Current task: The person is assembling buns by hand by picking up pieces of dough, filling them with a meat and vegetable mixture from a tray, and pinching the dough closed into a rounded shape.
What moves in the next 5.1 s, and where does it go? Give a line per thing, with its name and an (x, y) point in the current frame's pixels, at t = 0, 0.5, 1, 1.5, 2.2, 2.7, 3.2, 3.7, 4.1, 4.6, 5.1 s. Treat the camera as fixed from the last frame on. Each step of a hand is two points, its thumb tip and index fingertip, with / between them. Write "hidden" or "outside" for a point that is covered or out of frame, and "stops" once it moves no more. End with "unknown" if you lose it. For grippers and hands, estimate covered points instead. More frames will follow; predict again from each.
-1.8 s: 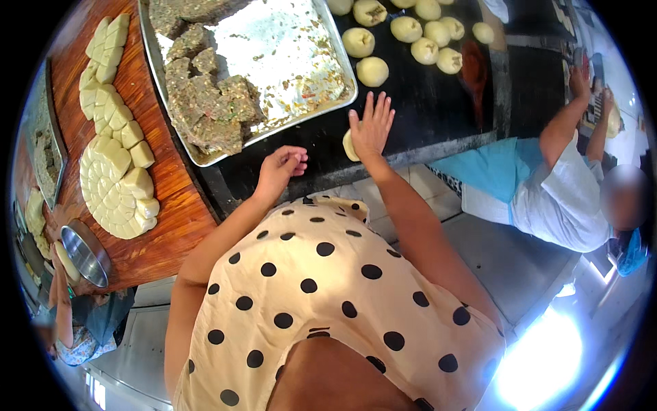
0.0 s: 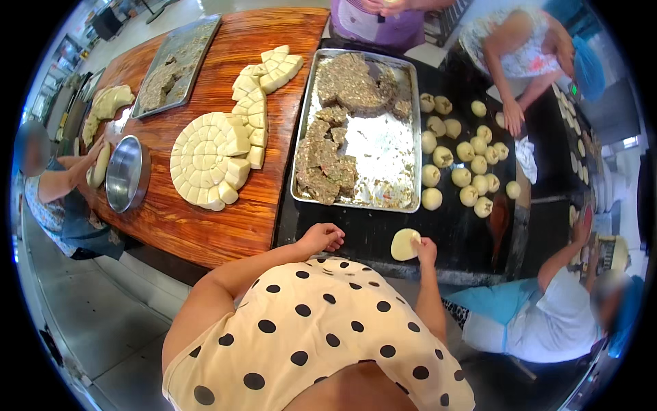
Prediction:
round dough wrapper for a bun: (406, 245) (406, 246) (406, 249) (407, 247) (407, 247) (407, 247) (407, 247) (406, 245) (406, 249) (406, 246) (389, 234)
small dough lump: hidden hidden (243, 68) (257, 60) (265, 49) (256, 55) stops
left hand: (340, 233)/(343, 237) (327, 219)/(331, 223) (298, 143)/(300, 139) (267, 58)/(261, 55) (269, 51)/(257, 47) (241, 64)/(233, 58) (312, 152)/(318, 150) (355, 219)/(357, 221) (349, 228)/(350, 229) (352, 228)/(353, 228) (368, 205)/(376, 213)
right hand: (411, 240)/(417, 241) (409, 242)/(415, 241) (419, 252)/(422, 253) (430, 256)/(438, 252) (429, 249)/(432, 244) (436, 261)/(436, 258) (432, 255)/(434, 252) (421, 238)/(433, 237) (407, 217)/(428, 215) (408, 244)/(424, 240) (390, 243)/(395, 235)

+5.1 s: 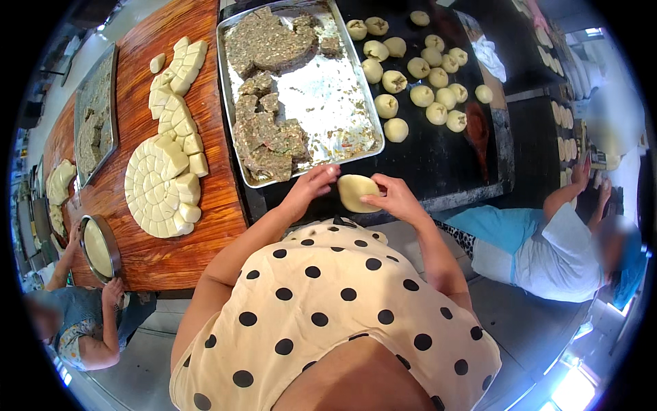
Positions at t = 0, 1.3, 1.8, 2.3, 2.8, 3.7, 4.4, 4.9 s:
round dough wrapper for a bun: (358, 192) (269, 155) (298, 162) (353, 187) (374, 201) (382, 188) (375, 168) (374, 152)
chunk of meat and vegetable filling: hidden (303, 103) (313, 153) (352, 179) (370, 191) (374, 179) (373, 164) (373, 147)
left hand: (326, 168)/(339, 170) (266, 149)/(280, 145) (274, 137)/(306, 133) (347, 163)/(353, 155) (372, 175)/(375, 166) (371, 157)/(380, 151) (374, 140)/(377, 138) (357, 120)/(374, 127)
right hand: (365, 198)/(368, 187) (296, 120)/(302, 93) (300, 173)/(310, 135) (359, 188)/(376, 148) (426, 169)/(400, 151) (411, 157)/(381, 146) (392, 141)/(380, 132) (387, 126)/(377, 123)

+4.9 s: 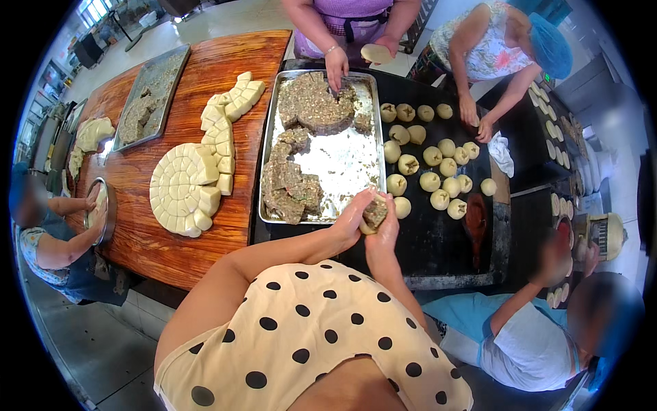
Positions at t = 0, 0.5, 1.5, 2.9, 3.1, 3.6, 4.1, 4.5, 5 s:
round dough wrapper for a bun: (373, 214) (353, 200) (363, 199) (365, 218) (364, 215) (361, 205) (375, 217) (378, 232) (392, 239)
chunk of meat and vegetable filling: (375, 213) (354, 201) (362, 199) (367, 216) (368, 216) (371, 216) (376, 216) (380, 234) hidden
left hand: (367, 186)/(379, 196) (351, 186)/(359, 185) (360, 176)/(369, 180) (367, 184)/(372, 196) (380, 188)/(375, 203) (361, 187)/(367, 190) (380, 205)/(389, 201) (387, 233)/(392, 218) (396, 212)/(402, 211)
right hand: (391, 197)/(383, 194) (367, 185)/(370, 176) (376, 181)/(374, 175) (386, 199)/(372, 186) (383, 203)/(370, 198) (367, 196)/(369, 184) (354, 230)/(392, 194) (358, 244)/(403, 201) (394, 235)/(406, 207)

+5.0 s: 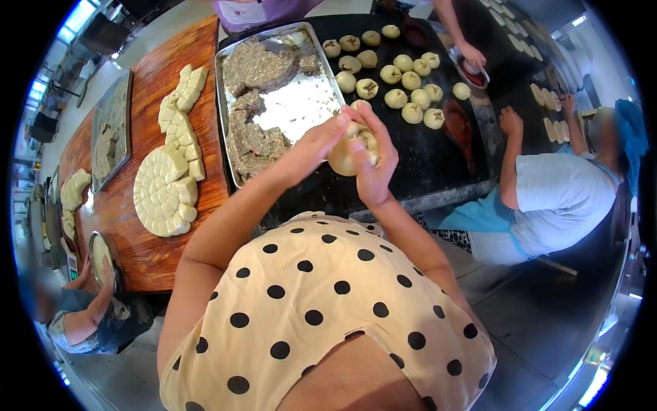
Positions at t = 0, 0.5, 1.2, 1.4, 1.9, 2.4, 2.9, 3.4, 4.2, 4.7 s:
round dough wrapper for a bun: (353, 149) (345, 153) (321, 154) (331, 161) (339, 172) (321, 162) (311, 151) (327, 145) (311, 147) (325, 184)
left hand: (345, 118)/(359, 121) (301, 92)/(340, 99) (326, 113)/(361, 126) (329, 104)/(363, 123) (329, 133)/(344, 140) (324, 144)/(330, 140) (312, 139)/(314, 139) (321, 124)/(330, 127) (309, 126)/(321, 124) (314, 150)/(335, 155)
right hand: (351, 141)/(353, 109) (329, 149)/(335, 131) (298, 169)/(310, 150) (304, 164)/(318, 153) (313, 159)/(324, 160) (298, 151)/(306, 149) (295, 140)/(295, 134) (303, 136)/(308, 129) (312, 136)/(316, 108) (317, 170)/(318, 165)

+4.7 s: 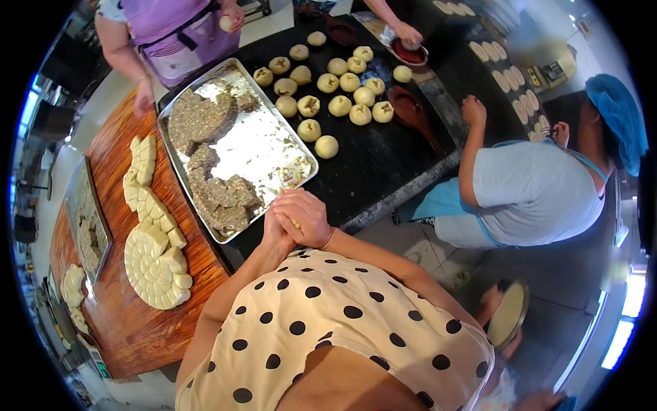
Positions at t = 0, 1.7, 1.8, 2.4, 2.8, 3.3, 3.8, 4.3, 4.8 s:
round dough wrapper for a bun: (296, 220) (380, 117) (380, 118) (384, 112) stops
bunch of cut dough pieces: (179, 275) (179, 275) (179, 275) (179, 275) (179, 275) (178, 266) (175, 275) (180, 278) (264, 239)
left hand: (275, 190)/(296, 187) (252, 196)/(254, 194) (239, 188)/(236, 187) (186, 309)/(186, 307) (188, 302)/(190, 299) (177, 292)/(186, 286) (179, 298)/(181, 286) (181, 296)/(186, 281) (244, 251)/(256, 240)
right hand: (283, 213)/(281, 208) (366, 94)/(363, 90) (365, 95)/(362, 91) (201, 237)/(197, 233) (159, 229)/(158, 217) (159, 236)/(166, 220) (169, 250)/(174, 233) (181, 253)/(186, 249) (300, 210)/(299, 211)

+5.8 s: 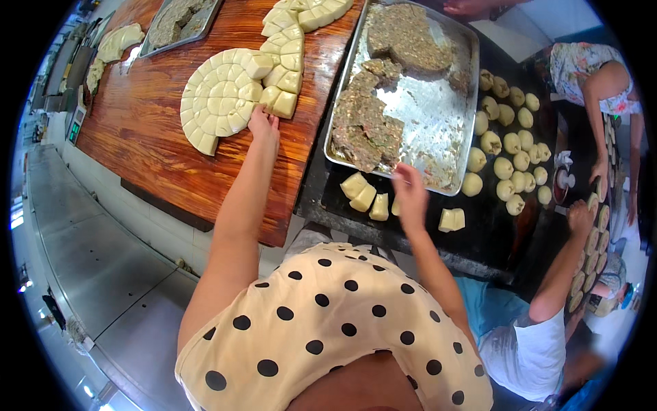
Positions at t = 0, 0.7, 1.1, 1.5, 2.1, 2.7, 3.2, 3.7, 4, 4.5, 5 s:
cut dough piece: (269, 98) (283, 115) (365, 190) (438, 209) (420, 201) (420, 201) (420, 201) (420, 201) (420, 201) (420, 201) hidden
cut dough piece: (284, 105) (302, 126) (411, 223) hidden hidden hidden hidden hidden hidden hidden hidden
pale dough portion: (452, 220) (452, 220) (452, 220) (458, 239) (450, 240) (449, 231) (448, 223) (444, 227) (441, 226) (444, 227) (456, 236)
left hand: (262, 104)/(264, 106) (274, 118)/(282, 115) (360, 185)/(365, 183) (429, 221)/(444, 207) (427, 228)/(434, 228) (424, 235)/(439, 224) (424, 239)/(439, 228) (420, 243)/(426, 230) (419, 240)/(424, 228) (422, 234)/(424, 223) (448, 210)/(446, 207)
right hand: (397, 176)/(399, 166) (306, 116)/(310, 120) (408, 216)/(415, 210) (453, 242)/(466, 232) (447, 237)/(459, 230) (454, 209)/(473, 210) (459, 211)/(479, 212) (462, 215)/(480, 218) (465, 200)/(483, 201) (454, 230)/(462, 231) (457, 235)/(464, 237)

